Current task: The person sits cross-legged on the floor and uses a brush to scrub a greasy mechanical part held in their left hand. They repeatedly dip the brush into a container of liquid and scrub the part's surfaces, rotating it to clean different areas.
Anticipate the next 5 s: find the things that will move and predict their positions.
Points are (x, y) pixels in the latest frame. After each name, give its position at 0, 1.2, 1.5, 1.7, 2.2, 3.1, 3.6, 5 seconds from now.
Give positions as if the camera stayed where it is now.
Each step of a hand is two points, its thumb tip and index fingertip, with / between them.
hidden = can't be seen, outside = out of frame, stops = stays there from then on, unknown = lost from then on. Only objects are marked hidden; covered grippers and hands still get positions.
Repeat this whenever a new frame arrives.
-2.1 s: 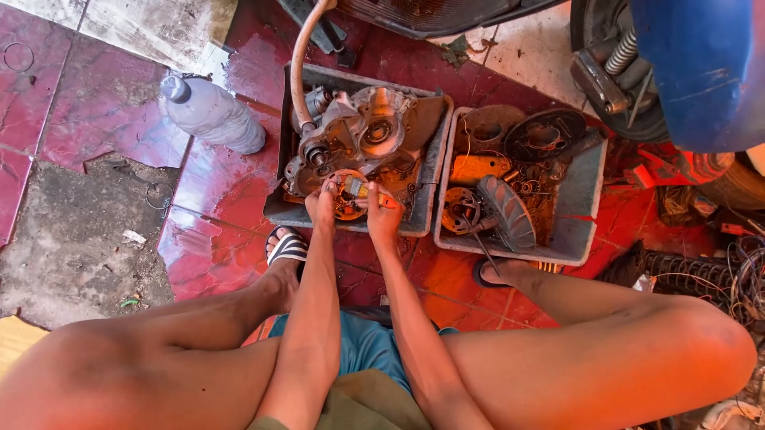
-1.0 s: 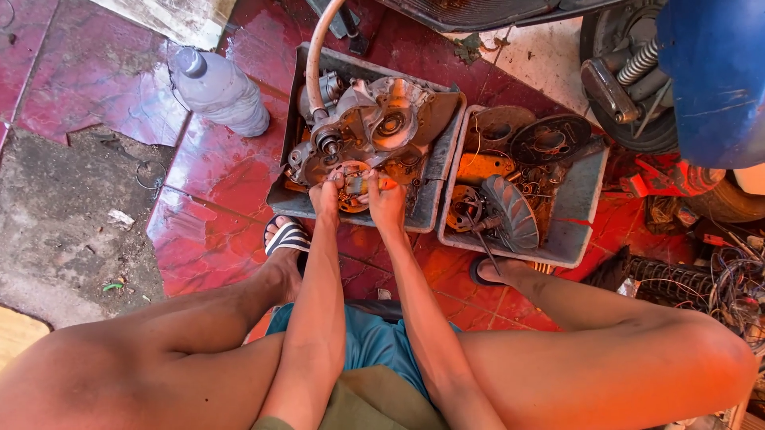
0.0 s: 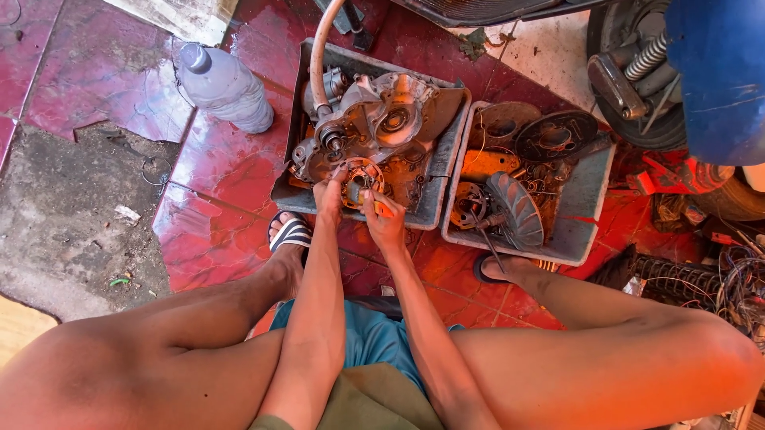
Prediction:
round metal stator plate with coils: (360, 183) (354, 185) (356, 184) (357, 185) (356, 182) (415, 161) (471, 162) (475, 128)
paintbrush with yellow and orange handle: (375, 204) (375, 184) (375, 181) (377, 182) (384, 185) (455, 150) (603, 212) (597, 178)
left hand: (349, 166)/(346, 178) (347, 165)/(342, 173) (349, 166)/(345, 175) (349, 166)/(346, 175) (349, 165)/(348, 176) (404, 149)/(399, 163) (468, 125)/(454, 142) (467, 107)/(457, 103)
right hand: (366, 193)/(359, 191) (376, 171)/(366, 177) (377, 170)/(374, 188) (372, 168)/(366, 191) (376, 171)/(372, 171) (446, 153)/(436, 153) (572, 193)/(557, 170) (582, 141)/(550, 146)

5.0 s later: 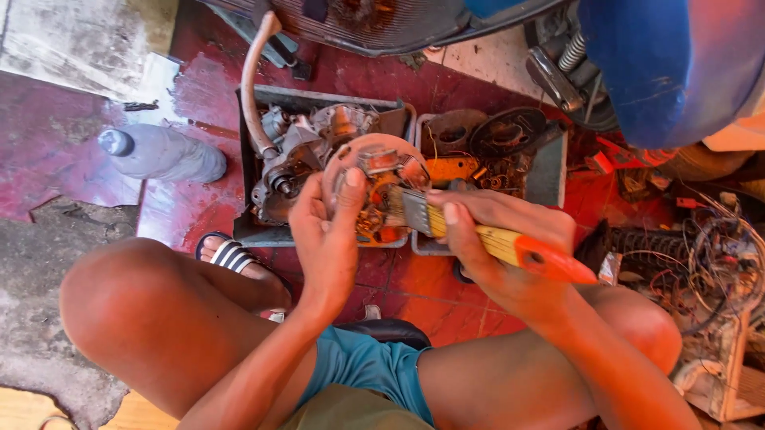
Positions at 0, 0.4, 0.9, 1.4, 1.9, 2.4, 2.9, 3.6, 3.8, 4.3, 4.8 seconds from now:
round metal stator plate with coils: (375, 188) (382, 210) (364, 207) (376, 207) (375, 204) (378, 197) (377, 193) (362, 190) (364, 189) (357, 187) (363, 189)
paintbrush with yellow and orange handle: (478, 235) (463, 258) (442, 242) (473, 243) (450, 247) (432, 258) (413, 270) (399, 307) (402, 304) (406, 306) (490, 226)
left hand: (355, 178)/(359, 160) (360, 198)/(365, 187) (342, 200)/(342, 177) (361, 199)/(359, 184) (350, 186)/(354, 193) (349, 177)/(359, 188) (341, 180)/(341, 193) (349, 159)/(322, 175) (336, 179)/(338, 189) (321, 173)/(328, 189) (320, 171)/(320, 178)
right hand: (456, 205)/(436, 205) (437, 241)/(417, 237) (421, 215)/(404, 210) (450, 218)/(425, 212) (432, 233)/(404, 221) (413, 246)/(391, 231) (391, 254)/(380, 244) (385, 285)/(378, 274) (392, 289)/(368, 276) (401, 291)/(371, 286) (471, 205)/(450, 193)

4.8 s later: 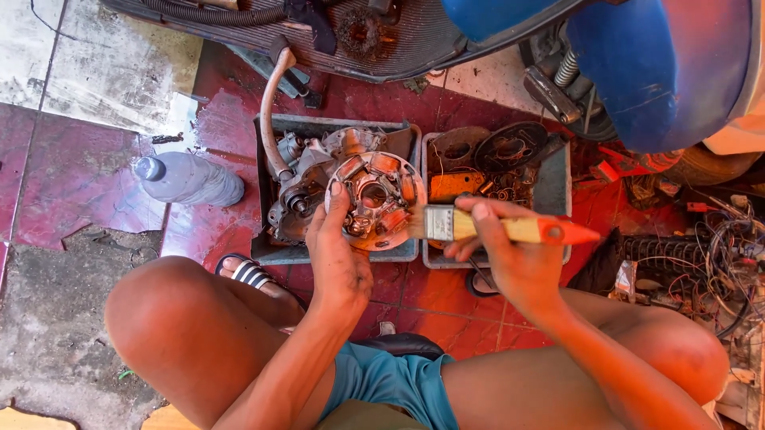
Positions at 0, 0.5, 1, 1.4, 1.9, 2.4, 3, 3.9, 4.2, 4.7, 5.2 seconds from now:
round metal stator plate with coils: (375, 201) (393, 211) (398, 225) (394, 229) (393, 231) (393, 224) (392, 224) (387, 219) (394, 220) stops
paintbrush with yellow and orange handle: (496, 228) (519, 199) (517, 199) (516, 221) (465, 235) (473, 222) (473, 233) (474, 245) (483, 236) (470, 229) (468, 238)
left hand: (336, 184)/(335, 193) (362, 187)/(372, 198) (364, 194)/(379, 204) (371, 205)/(379, 210) (387, 210)/(388, 205) (382, 210)/(378, 195) (372, 204)/(375, 198) (361, 195)/(369, 185) (378, 213)/(374, 197) (383, 216)/(374, 201) (382, 227)/(375, 215)
right hand: (477, 209)/(456, 200) (501, 179)/(476, 169) (488, 182)/(465, 171) (485, 205)/(460, 201) (443, 222)/(425, 220) (448, 216)/(426, 218) (457, 217)/(437, 228) (461, 218)/(447, 234) (458, 218)/(433, 233) (455, 210)/(436, 226) (447, 221)/(427, 234)

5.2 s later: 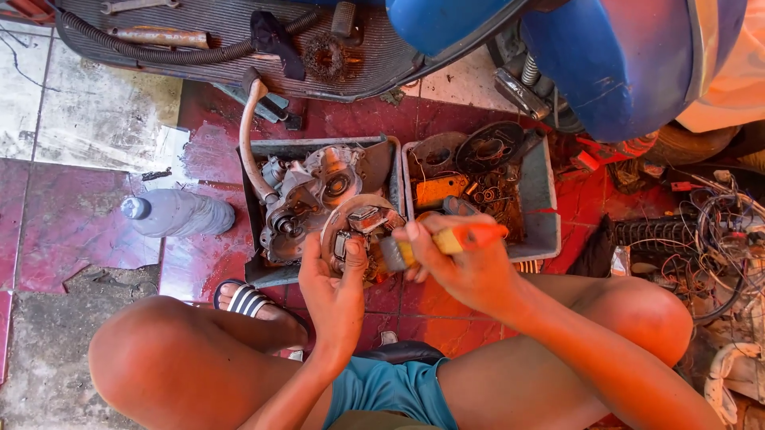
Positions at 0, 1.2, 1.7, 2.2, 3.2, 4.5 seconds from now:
round metal stator plate with coils: (365, 238) (380, 253) (399, 269) (403, 265) (361, 238) (350, 261)
paintbrush with yellow and orange handle: (434, 245) (496, 214) (488, 207) (503, 203) (464, 245) (461, 247)
left hand: (352, 241)/(348, 230) (375, 263)/(365, 234) (412, 283)/(391, 258) (403, 279)/(393, 250) (307, 216)/(328, 209) (301, 237)/(300, 230)
right hand: (410, 231)/(397, 244) (484, 184)/(449, 207) (479, 178)/(448, 202) (495, 176)/(459, 191) (447, 227)/(424, 240) (465, 222)/(451, 188)

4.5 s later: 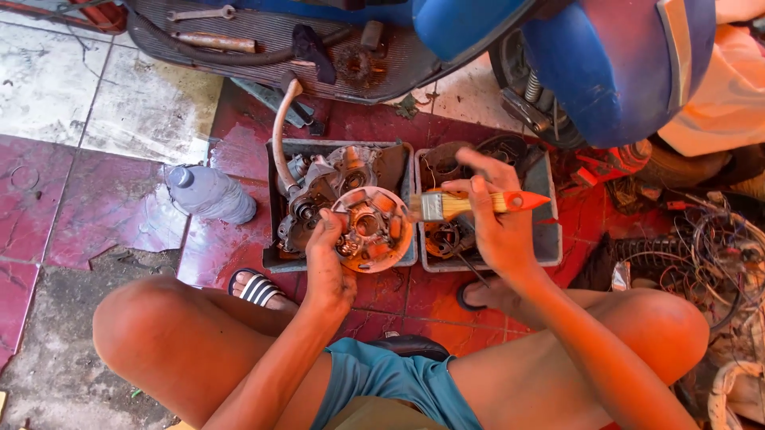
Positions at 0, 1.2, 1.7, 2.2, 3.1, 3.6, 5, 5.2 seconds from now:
round metal stator plate with coils: (371, 229) (405, 227) (394, 215) (377, 204) (401, 237) (394, 227) (368, 211) (379, 209)
paintbrush with yellow and orange handle: (473, 204) (443, 256) (426, 245) (434, 211) (449, 220) (440, 229) (461, 217) (466, 206)
left hand: (333, 197)/(326, 203) (386, 189)/(393, 202) (364, 187)/(364, 199) (350, 201)/(347, 186) (370, 217)/(365, 218) (369, 213)/(375, 226) (327, 195)/(350, 192) (342, 179)/(353, 181)
right hand: (478, 178)/(465, 155) (416, 214)/(422, 225) (407, 201)/(408, 210) (437, 182)/(424, 210) (429, 205)/(418, 214) (426, 214)/(414, 227) (461, 201)/(435, 210) (465, 186)/(440, 199)

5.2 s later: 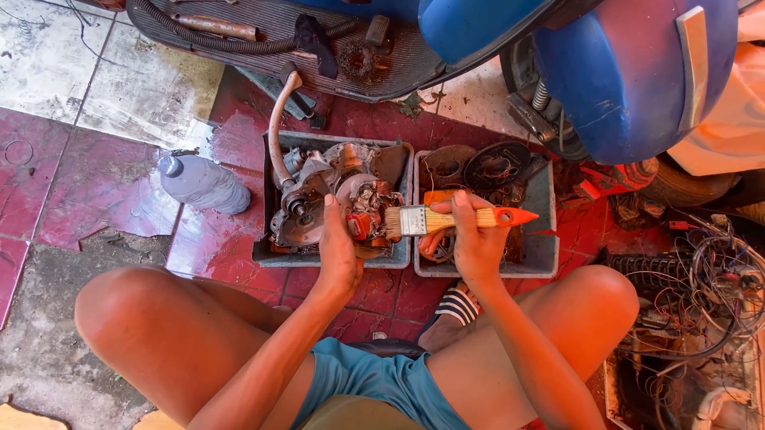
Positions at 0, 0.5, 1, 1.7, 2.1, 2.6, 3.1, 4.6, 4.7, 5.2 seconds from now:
round metal stator plate with coils: (368, 215) (371, 220) (380, 234) (376, 242) (357, 239) (355, 240) (358, 241) (343, 239) stops
paintbrush with yellow and orange handle: (458, 219) (457, 210) (469, 221) (422, 236) (402, 226) (406, 224) (409, 222) (410, 225) (398, 233) (401, 237)
left hand: (330, 183)/(344, 183) (349, 175)/(346, 193) (361, 212)/(374, 258) (351, 216)/(348, 216) (324, 218)/(343, 230) (321, 225)/(356, 231) (325, 220)/(352, 226) (308, 202)/(346, 214) (306, 203)/(344, 217) (300, 209)/(327, 224)
right hand: (458, 199)/(432, 209) (458, 184)/(427, 199) (476, 198)/(438, 213) (405, 217)/(396, 239) (389, 208)/(378, 230) (393, 203)/(376, 226) (397, 202)/(382, 220) (398, 205)/(385, 226) (378, 216)/(372, 240) (389, 218)/(377, 238)

